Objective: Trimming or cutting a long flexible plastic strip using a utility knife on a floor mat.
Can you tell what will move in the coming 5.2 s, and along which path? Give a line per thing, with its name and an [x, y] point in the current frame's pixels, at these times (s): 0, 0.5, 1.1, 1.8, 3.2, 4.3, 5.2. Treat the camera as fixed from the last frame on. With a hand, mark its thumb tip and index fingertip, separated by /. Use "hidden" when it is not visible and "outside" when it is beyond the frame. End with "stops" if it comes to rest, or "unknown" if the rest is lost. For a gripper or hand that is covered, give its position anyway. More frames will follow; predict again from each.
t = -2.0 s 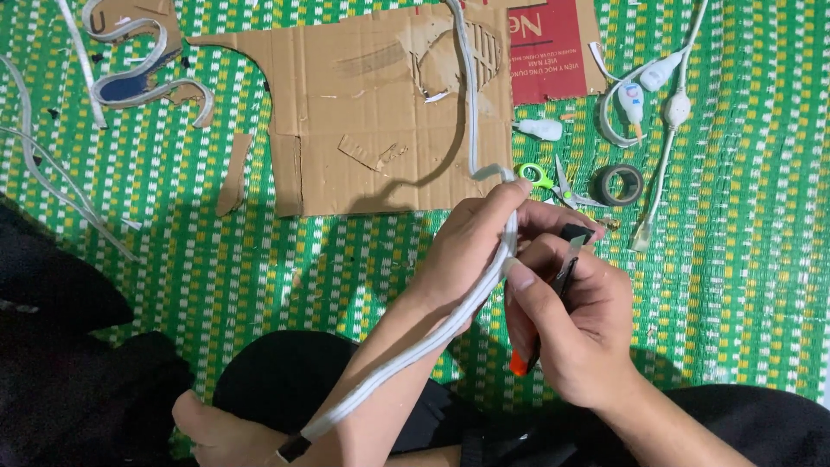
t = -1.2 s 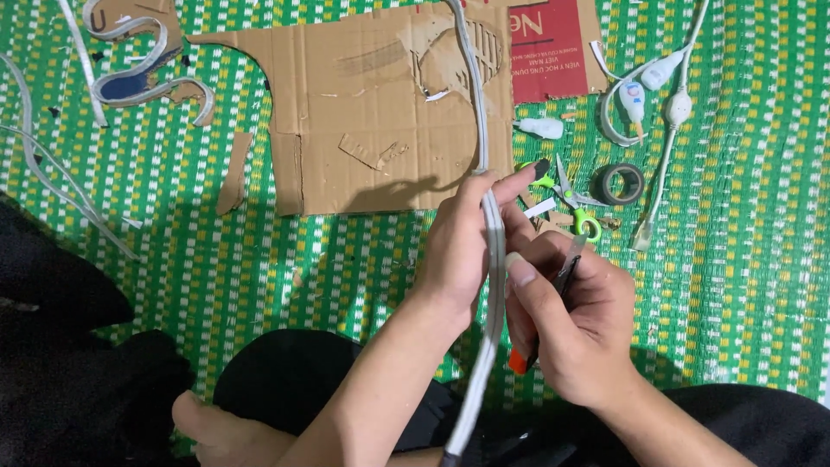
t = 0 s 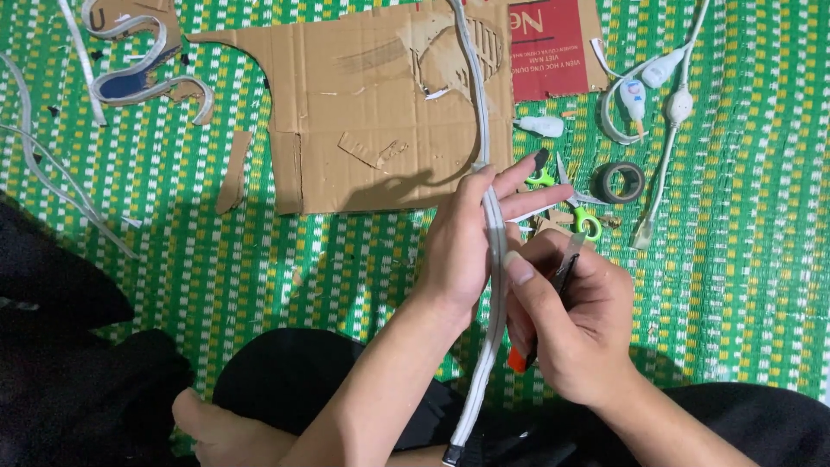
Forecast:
long white flexible plastic strip: [494, 221] [495, 221] [495, 221] [491, 224] [462, 233] [482, 248] [482, 249]
orange and black utility knife: [551, 301] [551, 302] [548, 304] [552, 296] [514, 343] [511, 301] hidden
left hand: [480, 172]/[540, 161] [481, 176]/[526, 167] [483, 172]/[519, 150] [474, 170]/[522, 147] [471, 154]/[488, 188] [506, 168]/[505, 222] [510, 170]/[508, 223]
right hand: [515, 268]/[514, 285] [516, 268]/[513, 282] [515, 271]/[512, 285] [526, 261]/[551, 169] [515, 294]/[471, 312] [497, 264]/[502, 314] [491, 278]/[499, 335]

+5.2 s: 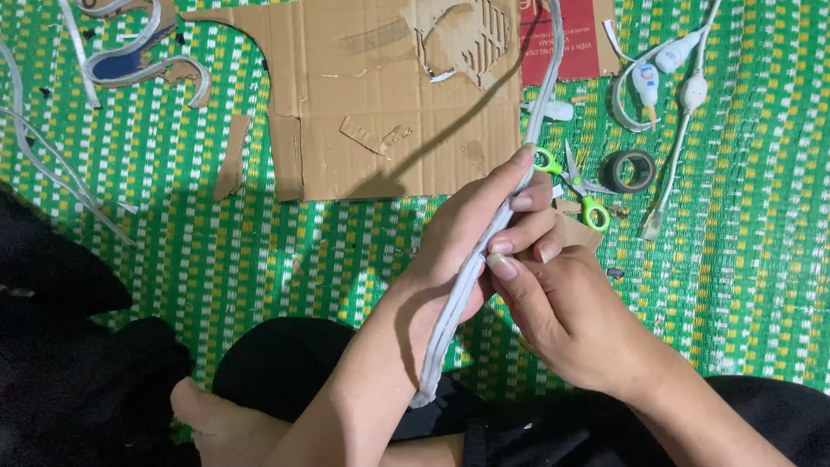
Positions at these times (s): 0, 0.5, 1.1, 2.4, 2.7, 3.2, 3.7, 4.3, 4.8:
long white flexible plastic strip: [492, 233] [492, 235] [489, 233] [488, 232] [479, 232] [485, 233] [496, 231] [459, 221] [541, 210]
orange and black utility knife: hidden hidden [508, 303] [525, 314] [520, 307] [514, 312] [519, 314] [532, 287] [569, 263]
left hand: [523, 151]/[520, 207] [513, 149]/[518, 208] [511, 148]/[512, 209] [513, 137]/[512, 201] [508, 130]/[499, 206] [516, 135]/[513, 211] [515, 150]/[537, 219] [473, 119]/[488, 192] [527, 161]/[553, 179]
right hand: [499, 264]/[506, 322] [504, 260]/[499, 306] [497, 265]/[503, 318] [516, 254]/[506, 305] [509, 263]/[510, 315] [503, 272]/[507, 328] [509, 271]/[509, 328] [507, 283]/[495, 311] [509, 253]/[515, 266]

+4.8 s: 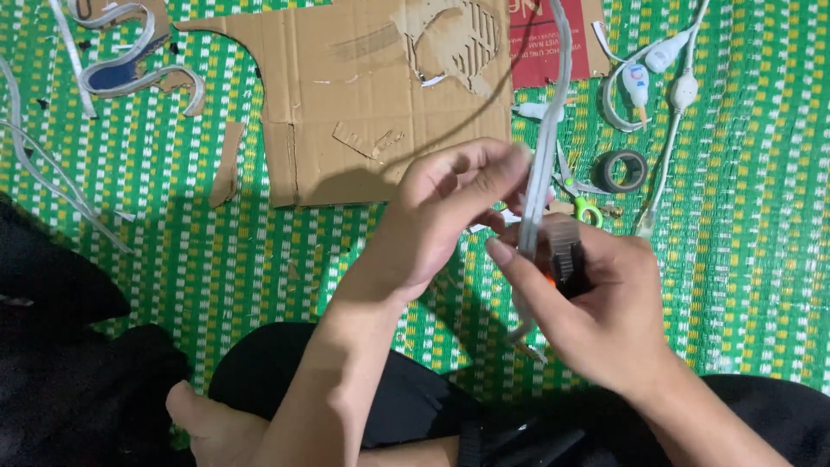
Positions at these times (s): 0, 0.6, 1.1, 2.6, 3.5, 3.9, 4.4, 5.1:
long white flexible plastic strip: [532, 214] [504, 227] [515, 230] [424, 222] [447, 215] [442, 224] [471, 230] [475, 232]
orange and black utility knife: [562, 266] [561, 324] [558, 334] [512, 330] [505, 323] [518, 330] [505, 326] hidden
left hand: [515, 167]/[544, 183] [501, 179]/[511, 213] [511, 192]/[526, 213] [445, 129]/[463, 123] [399, 113]/[466, 127] [376, 117]/[477, 145] [411, 127]/[515, 176] [432, 140]/[498, 197]
right hand: [502, 257]/[508, 270] [515, 291]/[487, 291] [533, 274]/[491, 302] [456, 343]/[445, 351] [448, 351]/[478, 380] [482, 354]/[491, 385] [481, 283]/[500, 348] [474, 299]/[490, 339]

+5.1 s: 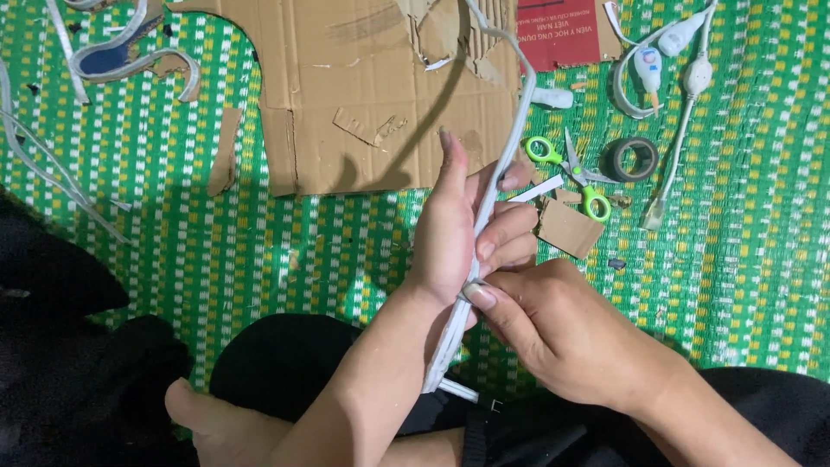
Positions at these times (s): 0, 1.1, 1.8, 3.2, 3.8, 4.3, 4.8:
long white flexible plastic strip: [481, 227] [475, 220] [466, 236] [467, 275] [467, 283] stops
orange and black utility knife: hidden [515, 322] [532, 300] [514, 317] [513, 322] hidden hidden
left hand: [437, 131]/[505, 191] [438, 129]/[491, 190] [399, 122]/[478, 166] [521, 159]/[496, 218] [535, 161]/[511, 219] [525, 155]/[511, 210] [532, 155]/[514, 214]
right hand: [479, 296]/[494, 336] [504, 264]/[517, 349] [461, 331]/[513, 333] [501, 269]/[511, 336] [496, 277]/[499, 332] [491, 275]/[505, 338] [489, 276]/[506, 340]

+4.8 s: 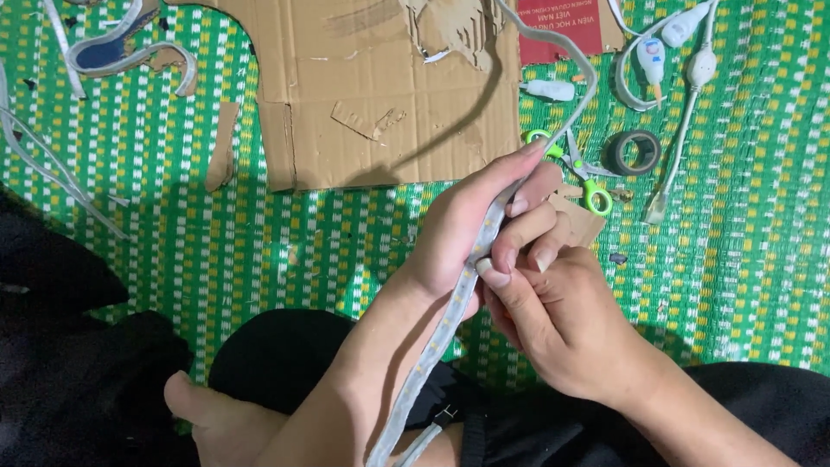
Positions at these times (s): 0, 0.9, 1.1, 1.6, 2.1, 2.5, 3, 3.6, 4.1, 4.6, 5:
long white flexible plastic strip: [467, 279] [487, 283] [516, 246] [442, 287] [425, 284] [412, 281] [459, 266] [533, 144] [484, 217] [462, 259] [485, 261]
orange and black utility knife: hidden [516, 312] [547, 272] [476, 372] [482, 358] [523, 335] [520, 329] [609, 160] [591, 208] [561, 273] [522, 280]
left hand: [532, 146]/[513, 208] [521, 138]/[523, 210] [497, 104]/[560, 163] [450, 89]/[482, 154] [453, 128]/[442, 183] [423, 64]/[453, 124] [439, 71]/[485, 118] [312, 57]/[398, 66] [365, 68]/[412, 99] [486, 106]/[494, 166] [505, 123]/[500, 196]
right hand: [488, 271]/[505, 336] [510, 280]/[505, 325] [494, 266]/[503, 285] [442, 367]/[454, 371] [431, 387]/[450, 362] [462, 346]/[451, 335] [446, 353]/[469, 340] [576, 161]/[601, 166] [523, 238]/[526, 222] [554, 193]/[504, 282] [511, 231]/[511, 282]

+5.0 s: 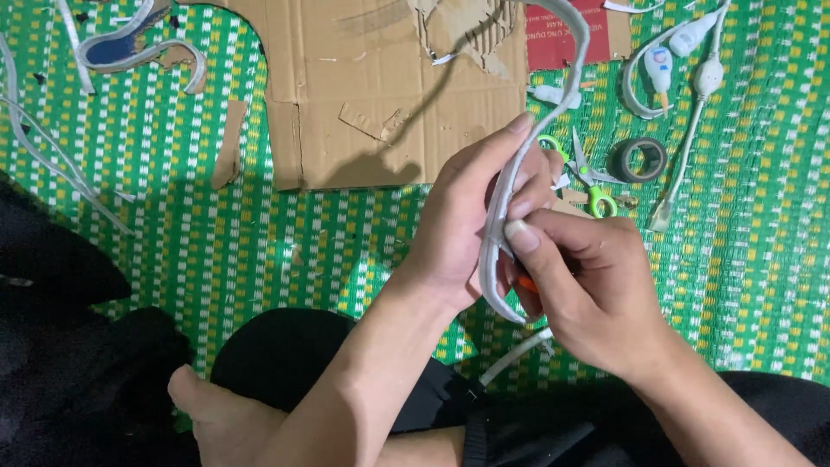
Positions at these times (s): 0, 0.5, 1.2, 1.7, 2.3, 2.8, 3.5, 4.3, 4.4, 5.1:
long white flexible plastic strip: [490, 259] [475, 259] [475, 261] [503, 262] [448, 300] [473, 278] [456, 268] [463, 274] [463, 274] [470, 275]
orange and black utility knife: [525, 280] [513, 285] [524, 289] [541, 284] [506, 369] [517, 306] [521, 305] [533, 343] stops
left hand: [512, 126]/[506, 197] [526, 145]/[507, 204] [534, 155]/[514, 196] [533, 149]/[553, 200] [499, 120]/[496, 164] [533, 151]/[536, 201] [523, 151]/[505, 184] [533, 152]/[499, 198] [530, 154]/[496, 199] [543, 161]/[517, 207]
right hand: [516, 232]/[515, 283] [499, 249]/[495, 283] [476, 283]/[484, 308] [482, 306]/[496, 286] [447, 426]/[483, 408] [506, 261]/[499, 313] [500, 260]/[504, 313] [495, 263]/[504, 338] [496, 263]/[509, 339] [494, 271]/[517, 350]

